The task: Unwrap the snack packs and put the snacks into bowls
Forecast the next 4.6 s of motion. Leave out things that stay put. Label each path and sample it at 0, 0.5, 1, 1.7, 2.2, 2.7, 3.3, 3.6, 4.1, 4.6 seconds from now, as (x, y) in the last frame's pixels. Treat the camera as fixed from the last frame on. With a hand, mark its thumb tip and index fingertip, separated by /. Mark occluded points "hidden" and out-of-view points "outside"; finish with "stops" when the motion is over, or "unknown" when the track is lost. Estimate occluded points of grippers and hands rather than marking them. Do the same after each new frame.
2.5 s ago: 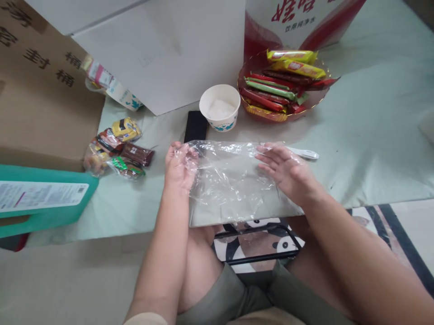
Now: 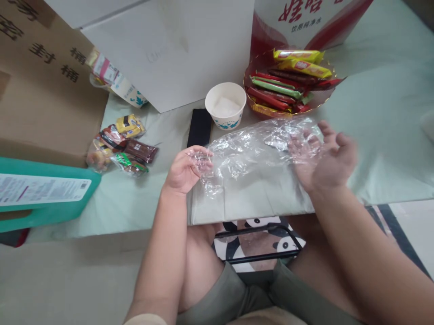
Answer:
clear plastic wrap: (251, 152) (254, 158) (256, 168) (246, 187) (253, 168) (258, 170) (254, 161) (254, 160) (248, 165) (246, 169)
left hand: (202, 162)/(206, 154) (222, 159)/(221, 166) (217, 187)/(219, 165) (234, 180)/(240, 179) (242, 177)/(234, 191) (247, 181)/(250, 176) (241, 178)/(246, 167) (247, 185)/(249, 170) (236, 172)/(240, 173) (234, 167)/(235, 169)
right hand: (328, 136)/(321, 126) (250, 194)/(239, 173) (257, 177)/(248, 176) (247, 213)/(245, 202) (259, 166)/(261, 155) (276, 167)/(271, 147) (254, 183)/(250, 170) (256, 178)/(253, 179) (259, 177)/(252, 173) (255, 180)/(247, 168)

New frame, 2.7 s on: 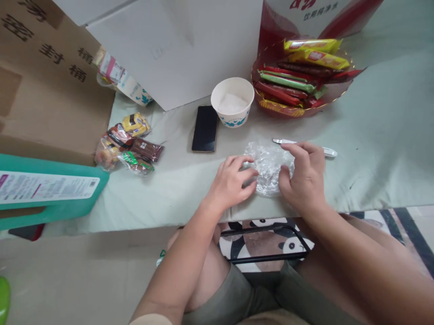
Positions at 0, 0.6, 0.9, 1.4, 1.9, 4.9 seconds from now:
clear plastic wrap: (267, 169) (262, 159) (262, 159) (256, 164) (254, 168) hidden
left hand: (254, 180)/(257, 175) (248, 177)/(253, 166) (254, 185)/(256, 169) (243, 171)/(247, 172) (241, 166)/(242, 168) (147, 159)/(145, 162)
right hand: (285, 166)/(280, 144) (262, 182)/(257, 169) (264, 177)/(261, 179) (267, 177)/(260, 172) (263, 179)/(255, 167) (168, 101)/(180, 97)

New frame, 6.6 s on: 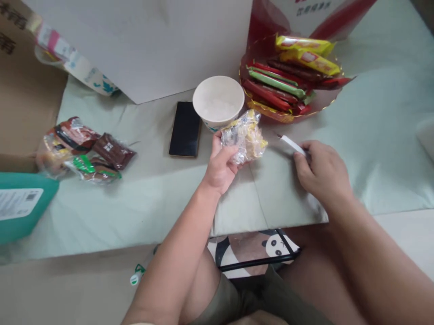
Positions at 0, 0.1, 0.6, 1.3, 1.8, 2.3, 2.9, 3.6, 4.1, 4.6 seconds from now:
yellow snack packs with black band: (244, 138) (247, 137) (243, 129) (235, 151) (252, 172) (241, 168) (243, 160) (241, 160) (239, 169) (240, 164)
clear plastic wrap: (243, 138) (247, 136) (245, 131) (236, 152) (251, 173) (245, 170) (243, 162) (240, 164) (227, 185) (230, 189)
white utility knife: (297, 149) (302, 147) (265, 166) (290, 157) stops
left hand: (243, 147)/(229, 134) (247, 150)/(230, 134) (240, 149)/(221, 131) (240, 159)/(233, 135) (239, 156)/(239, 153) (219, 147)/(224, 141) (230, 160)/(231, 147) (217, 158)/(215, 165) (202, 190)/(186, 209) (222, 172)/(222, 157)
right hand: (295, 154)/(293, 151) (297, 155)/(293, 155) (269, 174)/(267, 188) (252, 182)/(244, 162) (264, 182)/(249, 164) (274, 169)/(264, 171) (261, 169)/(257, 152) (271, 179)/(268, 183) (260, 181)/(261, 183) (257, 178)/(268, 144)

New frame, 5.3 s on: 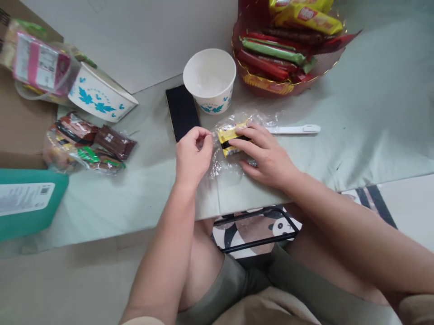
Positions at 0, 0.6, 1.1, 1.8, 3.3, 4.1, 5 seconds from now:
yellow snack packs with black band: (233, 138) (230, 144) (229, 144) (244, 140) (204, 152) (186, 166) (168, 105)
clear plastic wrap: (227, 152) (206, 158) (204, 153) (214, 136) (186, 154) (161, 155) (137, 160)
left hand: (209, 137)/(212, 139) (196, 130)/(187, 126) (201, 134)/(197, 136) (199, 122)/(215, 136) (156, 140)/(150, 149) (122, 138)/(121, 152) (87, 146)/(77, 158)
right hand: (244, 159)/(226, 144) (243, 164)/(224, 148) (244, 164)/(224, 148) (242, 155)/(237, 131) (218, 146)/(204, 145) (198, 162)/(196, 137) (204, 117)/(213, 73)

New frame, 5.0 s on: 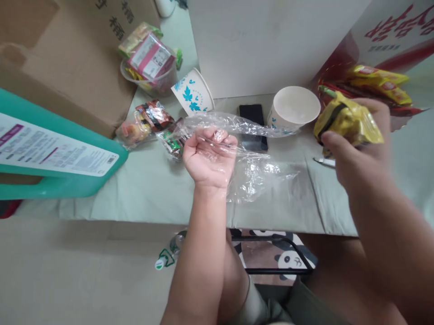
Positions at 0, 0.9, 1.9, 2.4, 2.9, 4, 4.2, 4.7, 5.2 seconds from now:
yellow snack packs with black band: (347, 122) (282, 103) (355, 107) (400, 109) stops
clear plastic wrap: (241, 153) (240, 155) (248, 154) (253, 157) (257, 173) (299, 173) (290, 178) (294, 169) (299, 167)
left hand: (198, 130)/(205, 139) (201, 131)/(209, 139) (213, 124)/(217, 138) (223, 119)/(228, 137) (227, 122)/(232, 142) (272, 153)/(269, 148) (258, 149)/(258, 151) (257, 146)/(252, 141) (236, 130)/(244, 140)
right hand: (314, 135)/(336, 105) (275, 116)/(271, 92) unknown

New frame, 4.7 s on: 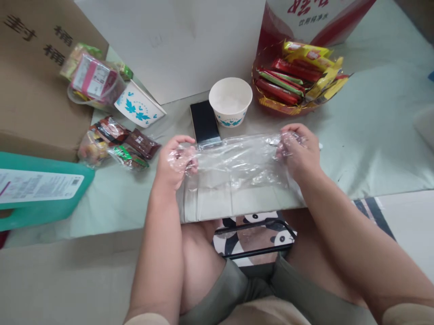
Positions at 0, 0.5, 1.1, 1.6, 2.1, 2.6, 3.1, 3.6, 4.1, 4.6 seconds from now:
clear plastic wrap: (236, 161) (235, 159) (236, 164) (246, 186) (241, 156) (246, 165) (243, 160) (241, 163) (234, 170) (236, 154)
left hand: (196, 147)/(191, 143) (170, 136)/(180, 144) (191, 161)/(197, 142) (211, 173)/(222, 158) (206, 129)/(228, 144) (236, 156)/(247, 154) (236, 152)/(234, 156) (227, 154)/(221, 156) (219, 138)/(218, 156) (222, 150)/(211, 128)
right hand: (277, 134)/(280, 135) (302, 127)/(289, 134) (291, 133)/(286, 131) (263, 168)/(251, 150) (252, 150)/(248, 148) (247, 154)/(242, 148) (259, 145)/(250, 141) (257, 146)/(254, 150) (248, 157)/(262, 174) (251, 154)/(257, 152)

